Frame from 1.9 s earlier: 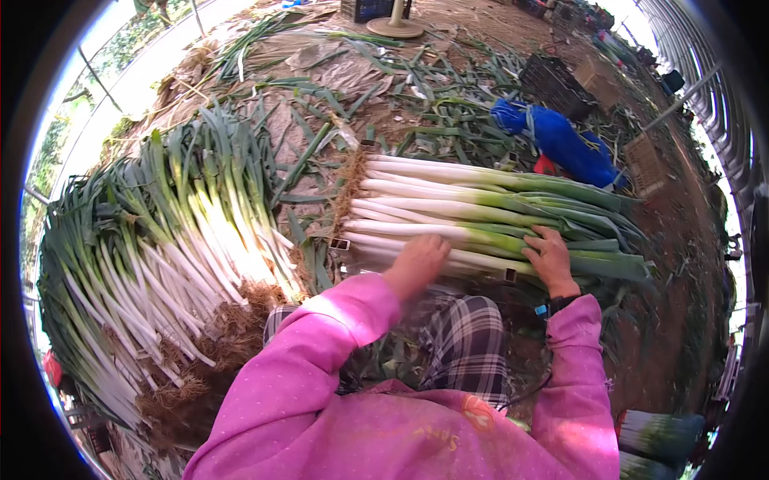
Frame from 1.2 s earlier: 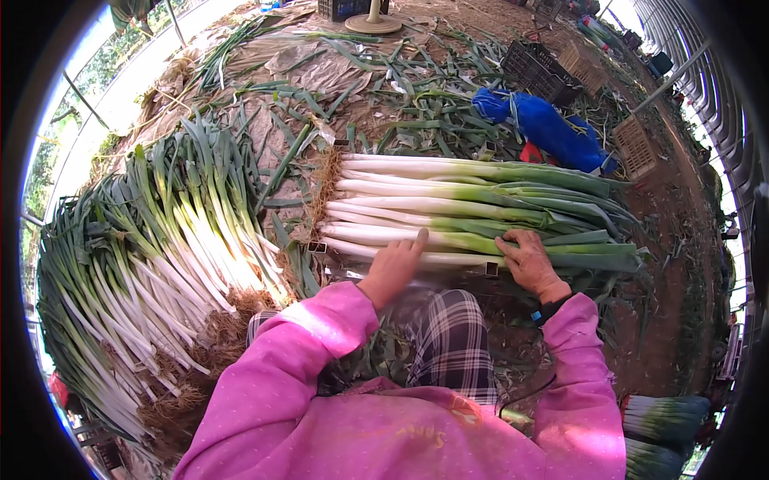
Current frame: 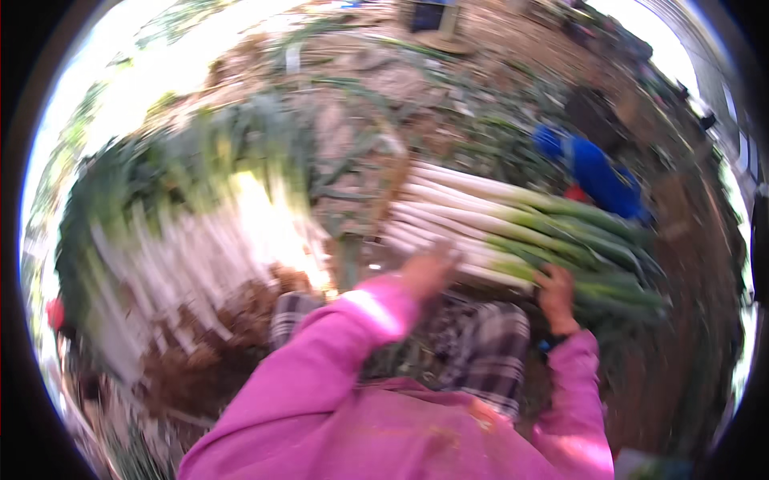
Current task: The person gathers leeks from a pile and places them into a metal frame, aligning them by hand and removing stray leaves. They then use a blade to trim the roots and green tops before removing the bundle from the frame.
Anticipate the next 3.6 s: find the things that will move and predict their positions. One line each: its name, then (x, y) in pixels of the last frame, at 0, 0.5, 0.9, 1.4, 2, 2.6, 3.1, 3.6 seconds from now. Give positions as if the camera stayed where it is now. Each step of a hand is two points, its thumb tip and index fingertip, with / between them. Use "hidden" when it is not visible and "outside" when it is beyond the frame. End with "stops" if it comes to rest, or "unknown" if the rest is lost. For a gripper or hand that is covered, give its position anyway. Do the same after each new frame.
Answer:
leek with long green leaves: hidden (260, 209) (286, 193) (244, 178) outside (525, 242) (536, 263) (542, 266)
left hand: (447, 279)/(461, 249) (276, 237)/(273, 235) (313, 222)/(306, 216) (241, 199)/(237, 204) unknown
right hand: (544, 280)/(537, 273) (557, 294)/(552, 280) (559, 295)/(563, 287) (553, 291)/(552, 280) (538, 279)/(537, 266) (541, 289)/(541, 275) (548, 291)/(549, 278) (559, 281)/(559, 269)

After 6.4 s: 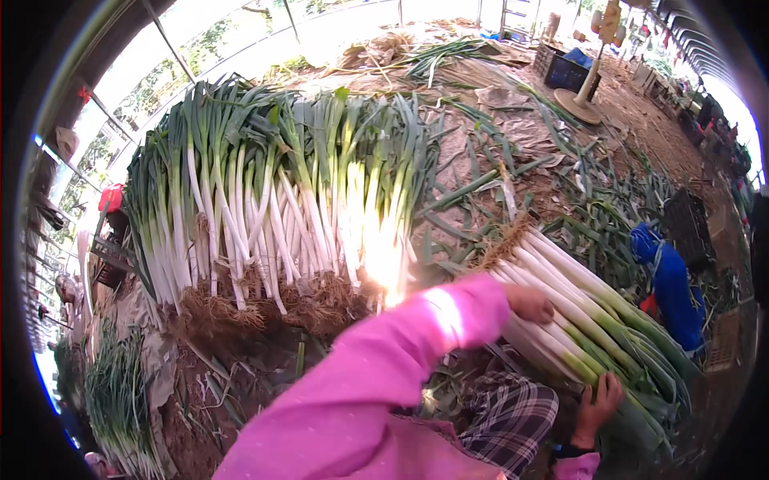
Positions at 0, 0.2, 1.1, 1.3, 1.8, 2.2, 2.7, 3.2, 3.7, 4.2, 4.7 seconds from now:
thick leek with spreading leaves: hidden hidden (303, 111) (361, 10) (616, 292) (591, 337) (576, 342) (581, 345) (583, 355) (582, 349) (585, 348)
leek with pale green top: hidden hidden (304, 101) outside (624, 281) (596, 319) stops
left hand: (544, 314)/(548, 309) (446, 232)/(445, 225) (260, 109)/(266, 103) outside (564, 264)/(597, 246) (584, 325)/(603, 308) (585, 357)/(595, 339) (582, 341)/(583, 332) (585, 353)/(588, 347) (575, 343)/(577, 337) (574, 334)/(575, 327)
right hand: (589, 384)/(603, 372) (595, 383)/(605, 376) (594, 373)/(602, 368) (590, 367)/(599, 364) (586, 369)/(597, 365) (583, 373)/(594, 369) (583, 372)/(593, 365) (624, 394)/(628, 387) (684, 420)/(691, 418) (664, 444)/(673, 438) (645, 434)/(685, 429)

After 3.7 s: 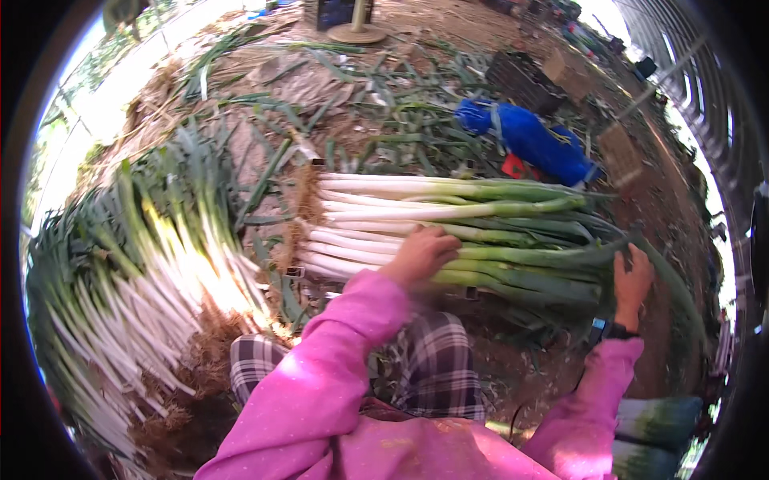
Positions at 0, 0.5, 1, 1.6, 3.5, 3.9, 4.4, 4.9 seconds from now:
leek with pale green top: (451, 212) (451, 212) (451, 212) (451, 212) (464, 209) (468, 226) (426, 225) (426, 225)
left hand: (455, 253)/(456, 246) (439, 250)/(438, 244) (433, 242)/(430, 235) (427, 248)/(424, 241) (459, 213)/(460, 195) (463, 231)/(473, 214) (445, 204)/(448, 192) (213, 269)/(212, 268)
right hand: (623, 251)/(630, 245) (615, 285)/(622, 274) (585, 286)/(630, 260) (597, 284)/(596, 266) (497, 255)/(501, 247) (502, 254)/(506, 246) (510, 255)/(511, 249) (520, 254)/(522, 245)

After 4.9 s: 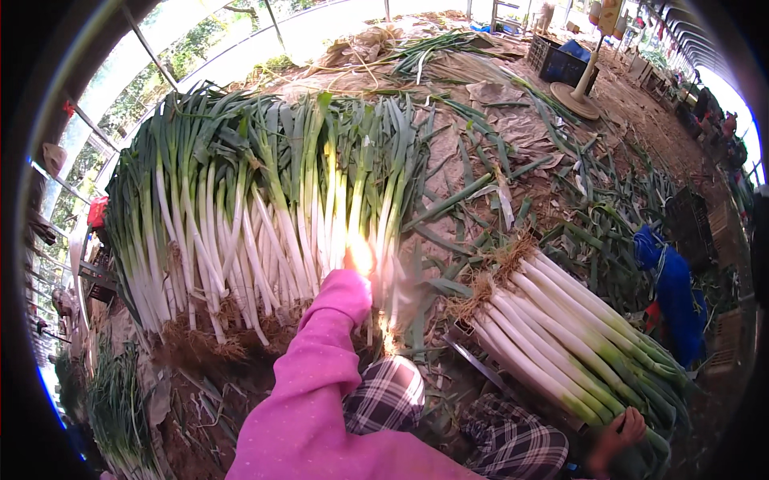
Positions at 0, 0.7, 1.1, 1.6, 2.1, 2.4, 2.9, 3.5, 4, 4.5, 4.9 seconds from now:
leek with short green top: (356, 222) (364, 191) (398, 192) (429, 251) stops
leek with straight blue-green leaves: hidden hidden hidden (385, 225) (405, 244) (385, 290) (409, 285) (398, 289) (412, 245) (646, 394) (617, 366)
left hand: (365, 249)/(363, 246) (356, 216)/(346, 211) (393, 228)/(383, 221) (388, 259)/(377, 251) (393, 282)/(384, 274) (342, 350)/(338, 346) (410, 292)/(422, 285) (387, 290)/(384, 293) (375, 290)/(367, 287) outside (623, 411)/(633, 394)
right hand: (625, 413)/(631, 406) (621, 410)/(628, 404) (617, 405)/(625, 398) (623, 416)/(630, 409) (624, 421)/(632, 414) (623, 415)/(632, 407) (625, 417)/(633, 410) (624, 414)/(633, 408) (582, 351)/(600, 334) outside unknown

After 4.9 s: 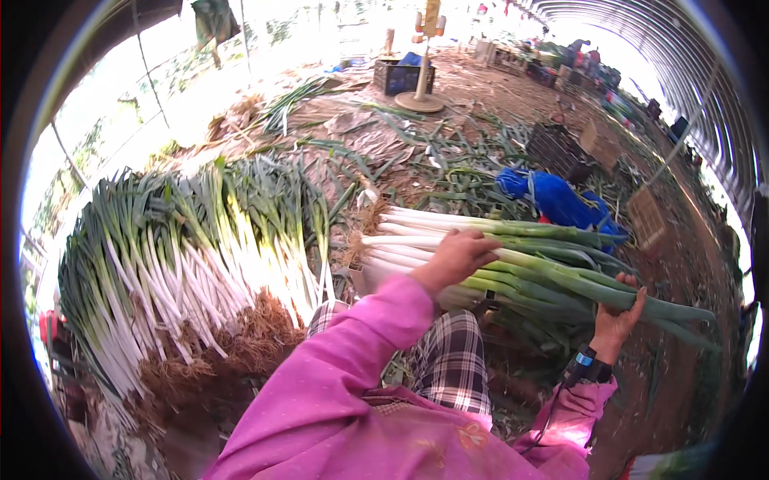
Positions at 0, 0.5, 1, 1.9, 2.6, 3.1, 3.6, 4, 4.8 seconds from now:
leek with straight blue-green leaves: (499, 253) (490, 252) (480, 263) stops
slender leek with forked leaves: hidden hidden hidden hidden (302, 259) (336, 241) (336, 241) (328, 249) (324, 244)
left hand: (495, 255)/(497, 242) (483, 246)/(484, 237) (476, 258)/(476, 250) (315, 238)/(315, 243) (311, 280)/(302, 277) (328, 282)/(327, 284) (356, 287)/(351, 286) (337, 308)/(337, 308) (299, 275)/(284, 270)
right hand: (643, 287)/(634, 275) (611, 249)/(603, 250) (601, 253)/(621, 243) (529, 271)/(529, 264) (532, 274)/(533, 267) stops

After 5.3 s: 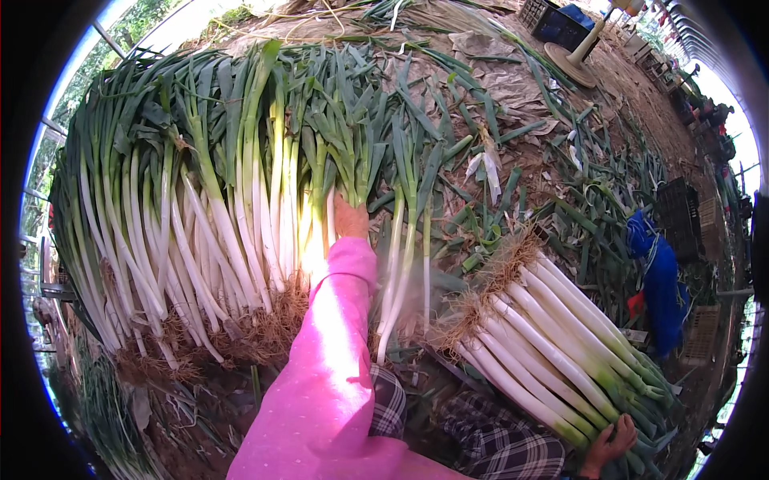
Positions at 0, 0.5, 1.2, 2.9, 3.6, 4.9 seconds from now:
slender leek with light green leaves: (353, 198) (441, 193) (425, 267) hidden hidden hidden
thick leek with long drooping leaf: hidden hidden (330, 230) hidden (599, 370) (592, 376)
left hand: (361, 200)/(339, 190) (444, 211)/(437, 184) (360, 271)/(343, 261) unknown
right hand: (613, 424)/(623, 416) (616, 427)/(625, 420) (614, 424)/(623, 415) (603, 406)/(617, 400) (600, 415)/(615, 407) (627, 407)/(627, 405)

